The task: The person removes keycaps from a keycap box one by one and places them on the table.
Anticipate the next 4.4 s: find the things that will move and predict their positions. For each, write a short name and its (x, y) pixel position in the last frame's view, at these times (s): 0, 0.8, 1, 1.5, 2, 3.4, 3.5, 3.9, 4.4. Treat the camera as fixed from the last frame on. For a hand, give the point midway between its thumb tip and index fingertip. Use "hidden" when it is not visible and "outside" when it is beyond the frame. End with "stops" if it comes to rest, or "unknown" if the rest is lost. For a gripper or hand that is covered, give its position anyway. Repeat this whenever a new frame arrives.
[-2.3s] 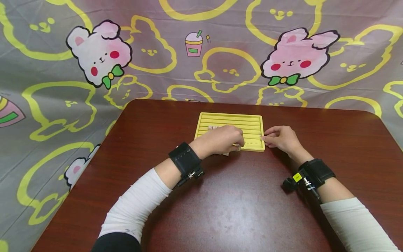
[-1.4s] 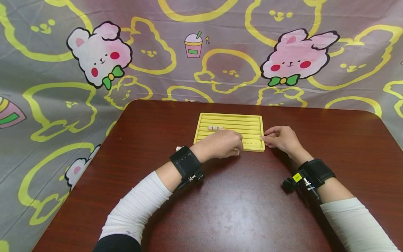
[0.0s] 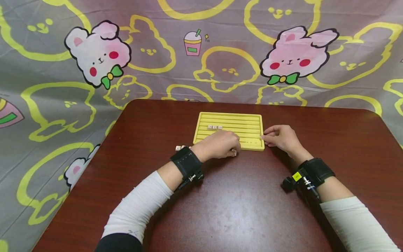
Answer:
left hand: (225, 153) (225, 153) (225, 153) (226, 153) (227, 149) (217, 129) stops

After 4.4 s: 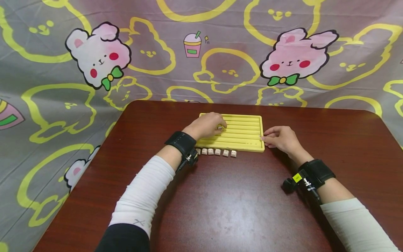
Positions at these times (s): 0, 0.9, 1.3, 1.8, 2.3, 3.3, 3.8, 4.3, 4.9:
beige keycap: (220, 127) (220, 128) (220, 127) (220, 127) (222, 127) (232, 132) (236, 137) (240, 142) (244, 148)
left hand: (216, 131) (214, 131) (215, 131) (214, 130) (216, 131) (226, 137) (229, 141) (233, 145) (236, 151)

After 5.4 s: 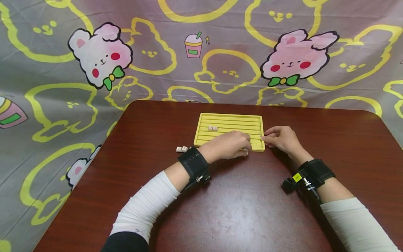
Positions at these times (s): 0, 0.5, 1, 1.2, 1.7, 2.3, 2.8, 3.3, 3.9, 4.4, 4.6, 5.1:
left hand: (238, 154) (237, 156) (237, 156) (236, 156) (237, 156) (236, 156) (236, 157) (235, 150) (229, 143) (220, 135) (217, 133) (213, 130)

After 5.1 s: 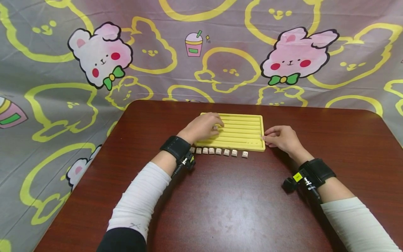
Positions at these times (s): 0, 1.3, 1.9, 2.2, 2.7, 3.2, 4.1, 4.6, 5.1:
beige keycap: (215, 128) (215, 127) (216, 127) (216, 126) (225, 125) (233, 128) (248, 137) (254, 142) (257, 144)
left hand: (213, 130) (210, 130) (211, 130) (212, 130) (220, 128) (228, 131) (242, 140) (247, 144) (250, 148)

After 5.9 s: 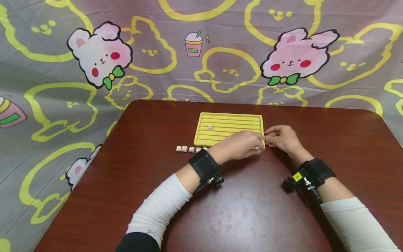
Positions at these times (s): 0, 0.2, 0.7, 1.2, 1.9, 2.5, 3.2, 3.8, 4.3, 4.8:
left hand: (249, 152) (249, 153) (248, 154) (246, 155) (245, 156) (244, 155) (244, 155) (246, 154) (242, 144) (227, 132)

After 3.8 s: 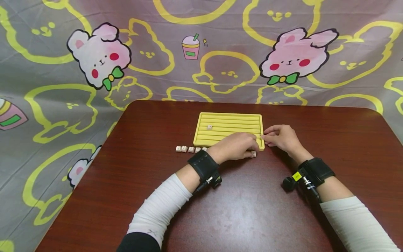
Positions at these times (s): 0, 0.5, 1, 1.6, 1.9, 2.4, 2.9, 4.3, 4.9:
left hand: (245, 154) (241, 144) (226, 133) (214, 126) (210, 126) (207, 127) stops

